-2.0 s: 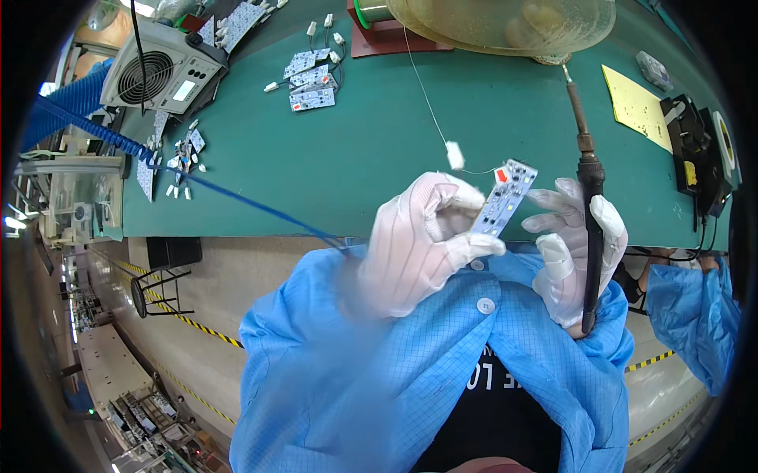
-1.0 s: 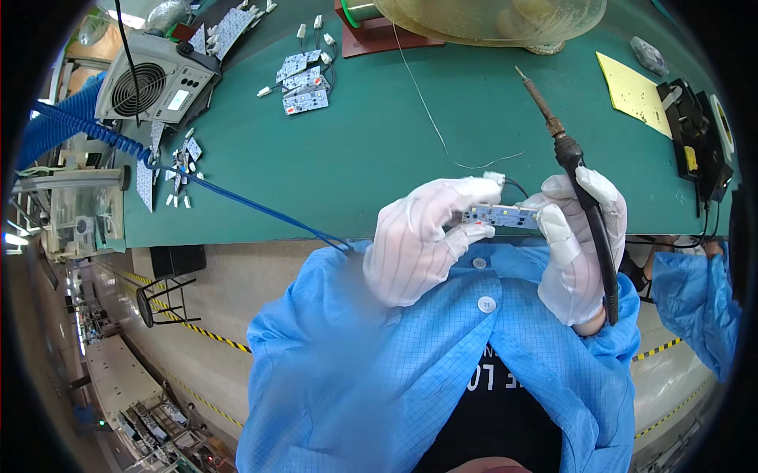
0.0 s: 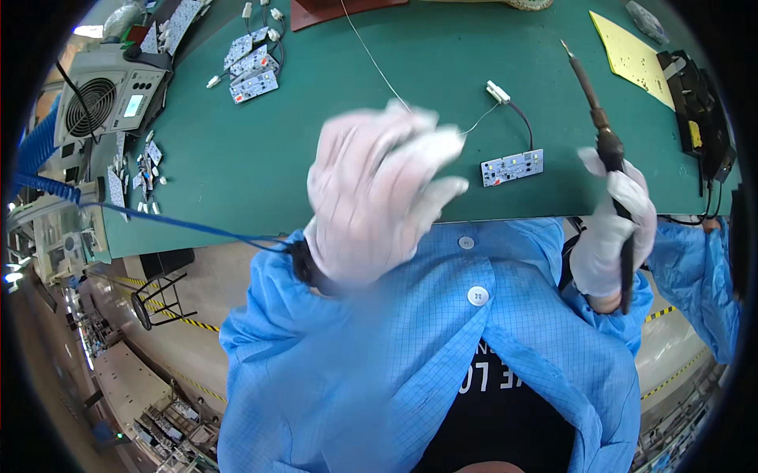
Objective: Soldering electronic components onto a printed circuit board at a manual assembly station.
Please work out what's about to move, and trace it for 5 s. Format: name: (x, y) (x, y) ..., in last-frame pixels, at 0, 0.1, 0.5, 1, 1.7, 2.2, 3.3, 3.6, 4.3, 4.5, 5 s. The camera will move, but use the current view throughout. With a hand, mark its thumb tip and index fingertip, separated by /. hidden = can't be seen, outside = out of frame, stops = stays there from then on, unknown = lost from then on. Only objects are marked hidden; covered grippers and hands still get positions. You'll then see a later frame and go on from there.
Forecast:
soldering iron: (610, 149) (622, 171) (621, 230) (600, 254) (620, 263) (574, 273) (564, 256) (620, 250) (658, 137) (660, 130) (653, 127)
solder wire: (396, 93) (396, 93) (374, 89) (399, 94) (427, 101) (420, 93) (424, 96) (416, 84) (366, 92) stops
LED circuit board with red sticker: (512, 168) (512, 168) (512, 168) (512, 168) (522, 179) (511, 186) (512, 188) (511, 191) (362, 121) (325, 110) (257, 94)
left hand: (453, 186)/(449, 142) (451, 164)/(455, 121) (462, 194)/(468, 163) (475, 165)/(461, 161) (493, 194)/(480, 187) (475, 180)/(484, 169) (467, 177)/(510, 173) (472, 165)/(489, 158) (541, 231)/(533, 222) (480, 223)/(498, 207) (265, 105)/(233, 72)
right hand: (607, 219)/(610, 174) (645, 253)/(637, 185) (635, 291)/(634, 248) (615, 305)/(614, 271) (625, 322)/(628, 284) (571, 321)/(585, 301) (567, 310)/(581, 282) (652, 320)/(638, 267) (679, 165)/(657, 133) (685, 166)/(665, 134) (676, 167)/(658, 134)

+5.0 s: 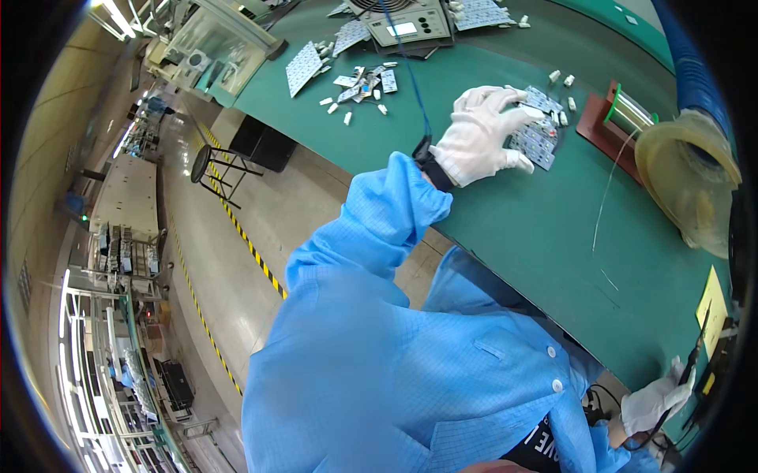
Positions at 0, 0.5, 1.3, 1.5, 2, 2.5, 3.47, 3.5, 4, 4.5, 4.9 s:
soldering iron: (692, 358) (686, 357) (682, 359) (683, 357) (660, 328) (670, 310) (658, 347) (658, 347) (657, 342) (703, 374) (708, 368)
solder wire: (598, 222) (598, 222) (598, 222) (594, 235) (586, 197) (580, 203) (588, 188) (587, 188) (587, 196) (587, 233) (589, 215)
LED circuit board with connector lead: hidden hidden (623, 316) (624, 311) (624, 311) (624, 311) (624, 311) (624, 311) (624, 311) (622, 309) (637, 296)
left hand: (523, 155)/(528, 113) (401, 79)/(383, 72) (594, 334)/(618, 325) (598, 318)/(624, 303) (591, 282)/(599, 269) (602, 283)/(605, 281) (625, 262)/(626, 253) (625, 261)/(626, 253) (627, 265)/(625, 257) (598, 322)/(627, 301) (615, 302)/(642, 274)
right hand: (687, 390)/(691, 365) (679, 391)/(682, 368) (671, 397)/(678, 370) (670, 397)/(678, 370) (620, 350)/(642, 341) (646, 333)/(660, 319) (675, 377)/(670, 350) (675, 376)/(670, 350) (674, 367)/(669, 347) (699, 393)/(702, 383) unknown

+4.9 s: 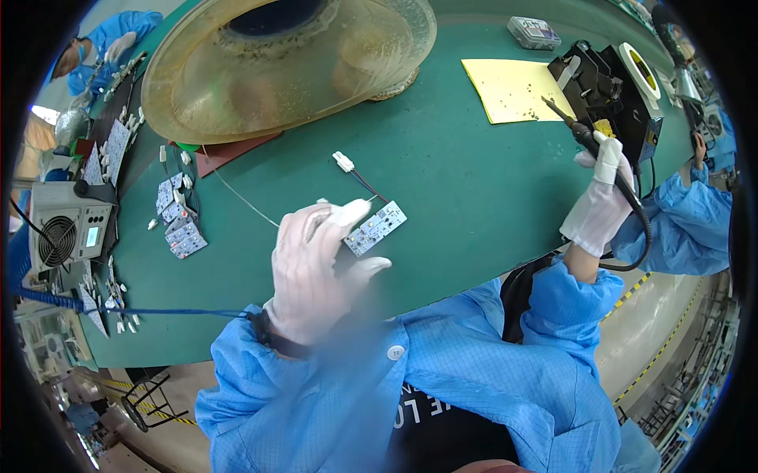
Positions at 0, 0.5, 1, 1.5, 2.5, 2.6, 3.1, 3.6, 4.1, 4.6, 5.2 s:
soldering iron: (584, 135) (574, 132) (579, 143) (480, 260) (450, 266) stops
solder wire: (272, 221) (270, 219) (250, 209) (263, 201) (269, 199) (269, 199) (274, 201) stops
left hand: (369, 253)/(356, 207) (326, 242)/(317, 224) (328, 240)/(318, 229) (334, 245)/(333, 244) (349, 238)/(332, 229) (350, 238)/(333, 229) (357, 238)/(337, 227) stops
right hand: (609, 144)/(598, 136) (594, 141)/(588, 129) (606, 153)/(594, 141) (537, 283)/(504, 252) (494, 297)/(470, 266) (494, 298)/(469, 267) (483, 300)/(472, 264) (483, 300)/(471, 266) (479, 305)/(471, 267) (475, 313)/(469, 273) (476, 314)/(468, 271)

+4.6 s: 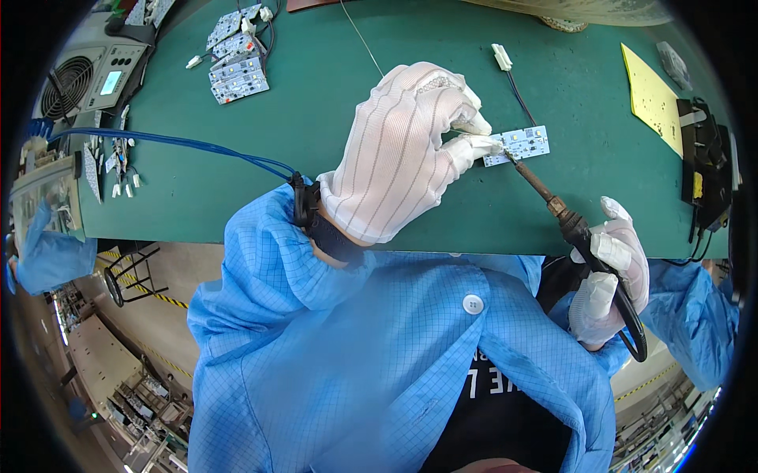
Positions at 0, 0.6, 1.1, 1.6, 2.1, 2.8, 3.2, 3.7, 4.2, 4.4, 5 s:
soldering iron: (574, 229) (575, 230) (572, 232) (571, 232) (587, 237) (591, 241) (589, 225) (580, 237) (573, 231) (574, 229) (694, 131)
solder wire: (380, 71) (380, 70) (381, 71) (381, 69) (381, 70) (381, 67) (381, 69) (380, 71) (381, 69) (381, 69) (353, 85)
left hand: (484, 151)/(472, 128) (487, 151)/(473, 126) (484, 150)/(472, 125) (487, 152)/(473, 124) (486, 151)/(473, 126) (481, 140)/(473, 126) (484, 147)/(473, 126) (484, 152)/(473, 128) (484, 149)/(472, 127) (482, 147)/(471, 125) (481, 161)/(472, 108)
right hand: (592, 288)/(593, 243) (590, 289)/(592, 241) (593, 290)/(590, 244) (595, 289)/(589, 245) (611, 298)/(605, 253) (612, 299)/(612, 252) (629, 277)/(618, 227) (573, 298)/(590, 269) (570, 283)/(582, 262) (568, 282)/(584, 258) (709, 165)/(701, 132)

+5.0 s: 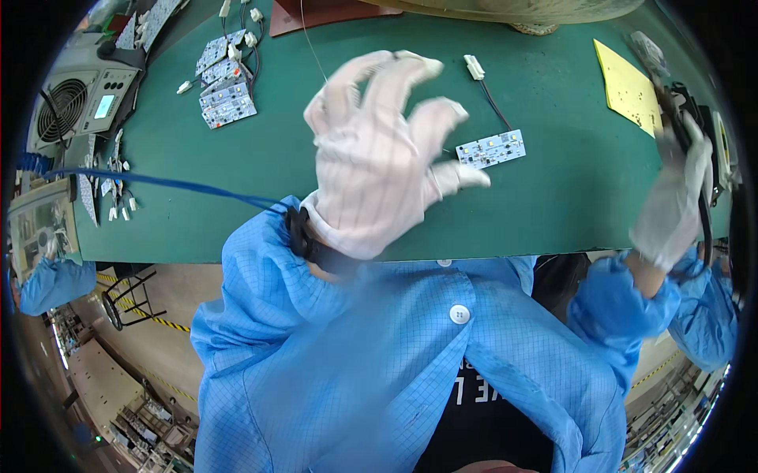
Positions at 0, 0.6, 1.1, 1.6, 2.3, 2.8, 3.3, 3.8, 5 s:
soldering iron: (672, 116) (630, 181) (621, 170) (612, 170) (612, 177) (615, 159) (614, 159) (613, 168) (547, 207)
LED circuit board with connector lead: (490, 150) (520, 183) (232, 121) hidden hidden hidden hidden hidden hidden
LED circuit board with connector lead: hidden hidden hidden hidden hidden hidden (117, 183) (120, 153) (467, 238)
bunch of wired LED circuit boards: (221, 72) (221, 72) (221, 72) (231, 25) outside stops
left hand: (461, 169)/(447, 120) (488, 213)/(484, 164) (241, 149)/(203, 99) (262, 48)/outside outside (133, 205)/(132, 196) (129, 190)/(125, 184) (119, 191)/(117, 144) (455, 275)/(445, 178)
right hand: (689, 146)/(679, 116) (650, 220)/(640, 193) (640, 208)/(630, 179) (634, 212)/(622, 187) (632, 218)/(618, 195) (626, 190)/(629, 166) (632, 198)/(622, 172) (631, 206)/(625, 178) (479, 304)/(543, 270)

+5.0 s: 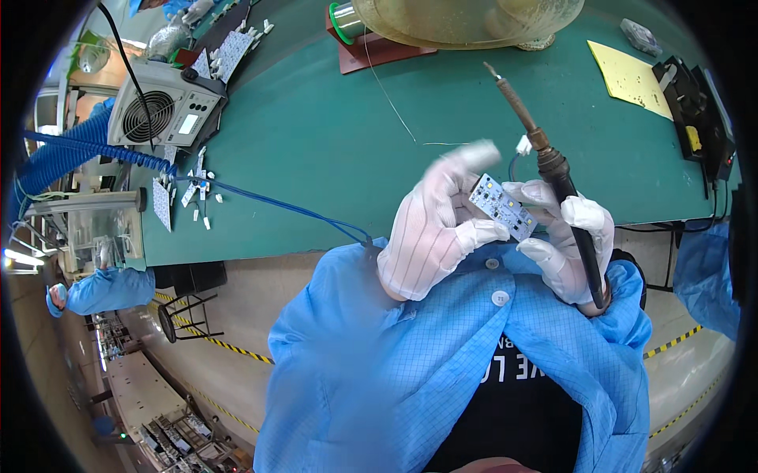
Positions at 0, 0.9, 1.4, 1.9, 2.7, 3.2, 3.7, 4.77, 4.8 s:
soldering iron: (553, 167) (610, 131) (618, 146) (609, 147) (607, 151) (610, 157) (608, 153) (666, 140) (666, 140)
solder wire: (403, 123) (403, 123) (403, 123) (405, 78) (395, 80) stops
LED circuit board with connector lead: (503, 207) (487, 162) (512, 135) stops
left hand: (498, 238)/(482, 165) (484, 189)/(462, 148) (487, 169)/(479, 113) (452, 143)/(449, 129) (481, 102)/(477, 95) (486, 97)/(481, 93) (485, 104)/(483, 99) (472, 97)/(466, 88) (471, 98)/(465, 89)
right hand: (520, 261)/(558, 211) (610, 205)/(607, 167) (619, 189)/(618, 171) (616, 190)/(614, 164) (658, 161)/(625, 148) (660, 164)/(626, 149) (665, 163)/(630, 150) (688, 151)/(680, 145) (688, 151)/(680, 145)

